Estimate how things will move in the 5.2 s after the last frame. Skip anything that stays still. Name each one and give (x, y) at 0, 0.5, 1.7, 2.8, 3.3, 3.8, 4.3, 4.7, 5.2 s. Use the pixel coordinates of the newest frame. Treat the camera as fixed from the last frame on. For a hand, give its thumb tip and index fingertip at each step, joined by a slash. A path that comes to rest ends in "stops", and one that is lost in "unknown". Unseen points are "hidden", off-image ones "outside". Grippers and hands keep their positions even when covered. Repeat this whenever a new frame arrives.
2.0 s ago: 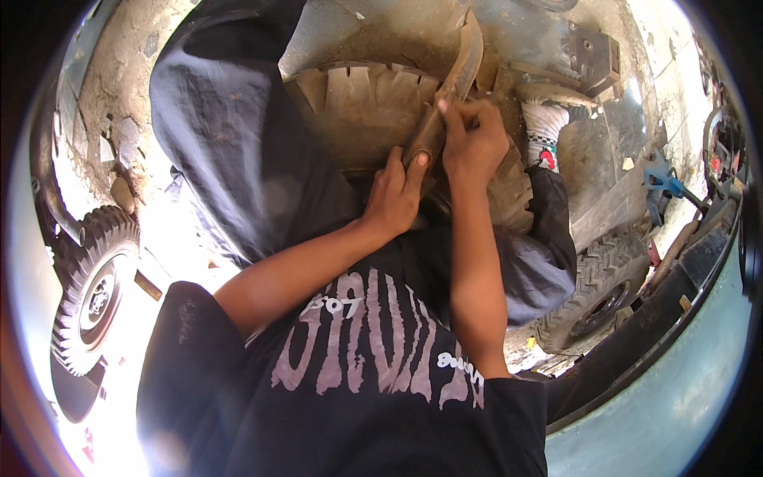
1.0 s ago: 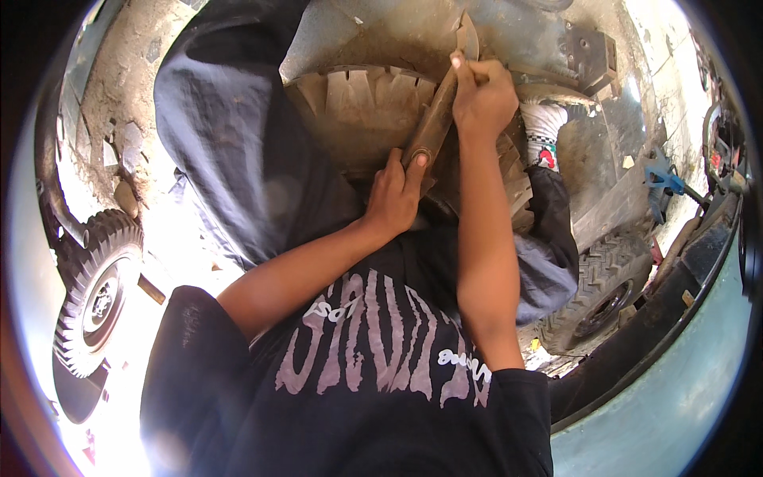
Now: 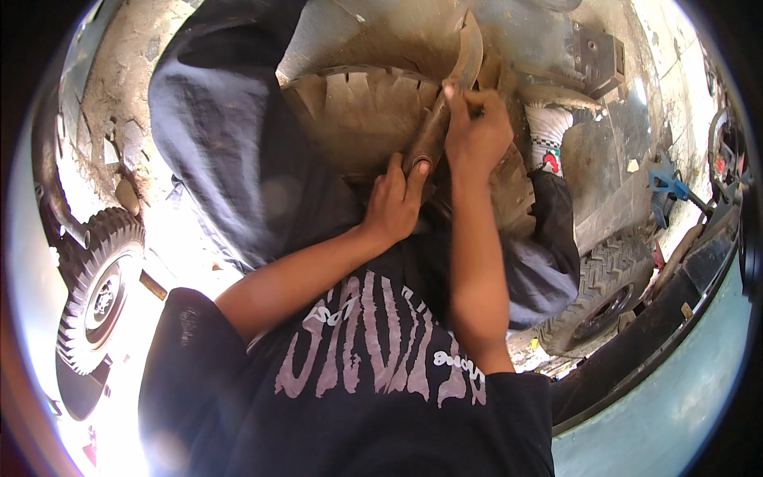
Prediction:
curved rusty metal arm: (445, 103) (450, 86) (449, 99) stops
small piece of sandpaper: (463, 93) (441, 96) (455, 142) (451, 141) (467, 101) (488, 67) (486, 55) (481, 83) (478, 87)
left hand: (425, 167)/(407, 161) (426, 166)/(408, 163) (425, 160)/(413, 169) (422, 160)/(409, 170) (423, 161)/(409, 168) (430, 162)/(412, 168) (436, 163)/(422, 179) stops
right hand: (446, 90)/(463, 99) (427, 89)/(442, 97) (441, 134)/(458, 144) (439, 132)/(455, 148) (452, 92)/(468, 109) (471, 66)/(487, 81) (469, 54)/(487, 58) (464, 78)/(482, 87) (463, 80)/(481, 91)

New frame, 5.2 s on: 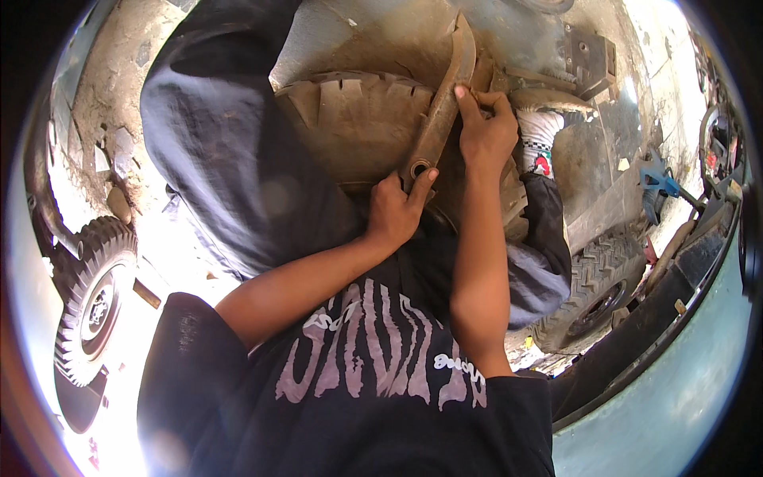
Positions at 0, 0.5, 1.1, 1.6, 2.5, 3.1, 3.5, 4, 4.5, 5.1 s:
small piece of sandpaper: (472, 93) (480, 41) (480, 52) (465, 121) (460, 132) (445, 137) (450, 122) (443, 112) (472, 83) (468, 65)
left hand: (431, 172)/(418, 185) (435, 170)/(419, 184) (438, 171)/(420, 185) (434, 167)/(416, 179) (434, 168)/(417, 182) (433, 168)/(423, 181) (440, 180)/(416, 188) (446, 193)/(413, 181) stops
right hand: (458, 86)/(475, 97) (465, 41)/(482, 52) (463, 47)/(479, 57) (450, 118)/(465, 127) (451, 133)/(460, 124) (440, 139)/(448, 127) (440, 128)/(452, 121) (436, 118)/(449, 115) (458, 85)/(473, 88) (452, 68)/(465, 68)

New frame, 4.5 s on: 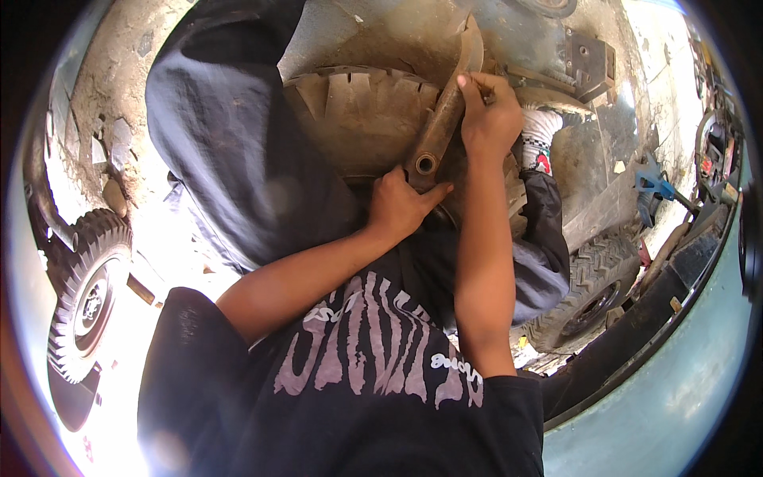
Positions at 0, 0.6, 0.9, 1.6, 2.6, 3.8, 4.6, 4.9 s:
small piece of sandpaper: (473, 80) (470, 63) (445, 131) (442, 135) (465, 67) (432, 135) (438, 149) (447, 155)
right hand: (460, 82)/(474, 85) (454, 65)/(467, 66) (437, 127)/(450, 124) (437, 133)/(448, 130) (453, 68)/(463, 64) (425, 139)/(434, 129) (429, 153)/(437, 143) (433, 156)/(442, 146)

